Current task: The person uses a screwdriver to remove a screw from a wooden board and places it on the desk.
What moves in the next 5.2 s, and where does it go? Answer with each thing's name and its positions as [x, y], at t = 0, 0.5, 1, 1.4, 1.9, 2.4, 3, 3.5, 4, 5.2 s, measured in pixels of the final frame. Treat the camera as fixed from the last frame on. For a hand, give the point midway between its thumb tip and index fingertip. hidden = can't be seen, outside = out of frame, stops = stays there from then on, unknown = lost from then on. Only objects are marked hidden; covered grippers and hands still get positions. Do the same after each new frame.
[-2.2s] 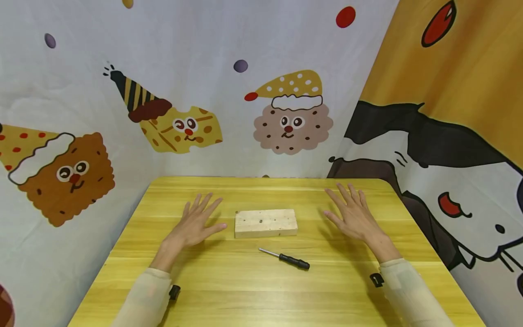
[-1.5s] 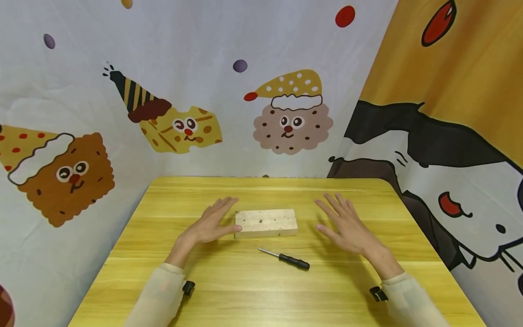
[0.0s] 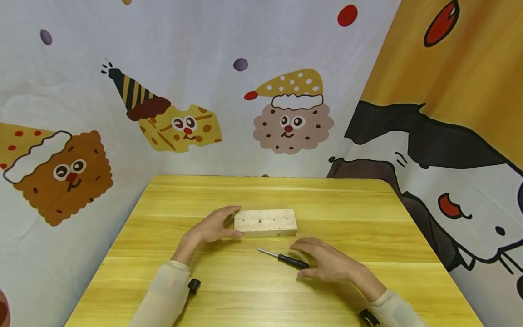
black-handled screwdriver: [284, 259] [284, 259] [284, 258] [282, 251] [284, 241] [286, 221] [276, 208] [273, 209] [272, 209] [266, 203]
right hand: [295, 263] [295, 268] [297, 266] [295, 256] [295, 239] [295, 217] [285, 203] [281, 204] [280, 204] [266, 192]

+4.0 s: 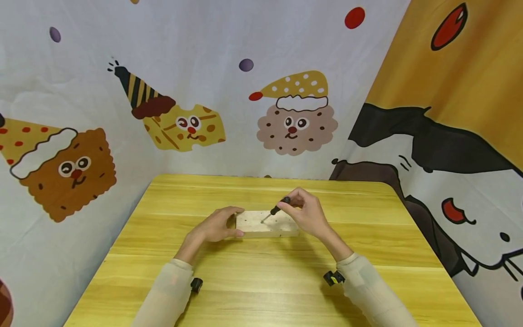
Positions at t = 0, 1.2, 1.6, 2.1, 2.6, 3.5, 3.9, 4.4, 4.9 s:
black-handled screwdriver: [275, 210] [269, 204] stops
right hand: [283, 205] [269, 192] [267, 193] [268, 193] [268, 191] stops

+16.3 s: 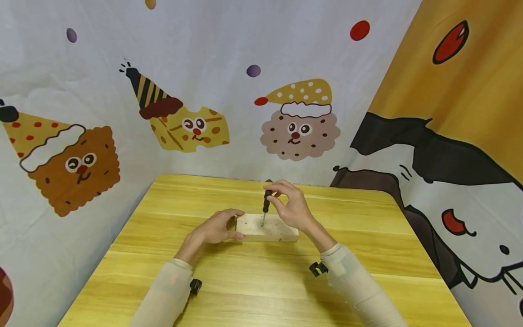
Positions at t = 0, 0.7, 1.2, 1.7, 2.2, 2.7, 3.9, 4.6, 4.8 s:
black-handled screwdriver: [266, 206] [266, 206] [266, 206] [267, 206] [267, 206] [267, 206] [270, 206] [284, 203] [290, 203]
right hand: [266, 193] [265, 195] [266, 194] [265, 196] [265, 195] [266, 194] [272, 194] [293, 195] [300, 196]

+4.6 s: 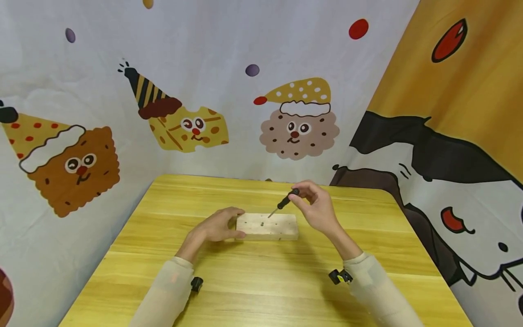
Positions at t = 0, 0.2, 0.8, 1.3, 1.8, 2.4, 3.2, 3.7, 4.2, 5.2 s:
black-handled screwdriver: [284, 203] [290, 203] [304, 203] [314, 207] [319, 207] [321, 207] [320, 208] [322, 206] [322, 208] [317, 212]
small metal screw: [262, 224] [262, 224] [262, 224] hidden hidden hidden hidden [252, 213] hidden hidden
left hand: [246, 223] [248, 220] [258, 219] [264, 223] [265, 228] [266, 227] [265, 221] [254, 216] [243, 215] [231, 214]
right hand: [292, 195] [300, 195] [318, 195] [329, 197] [335, 198] [336, 199] [336, 200] [338, 204] [336, 206] [332, 213]

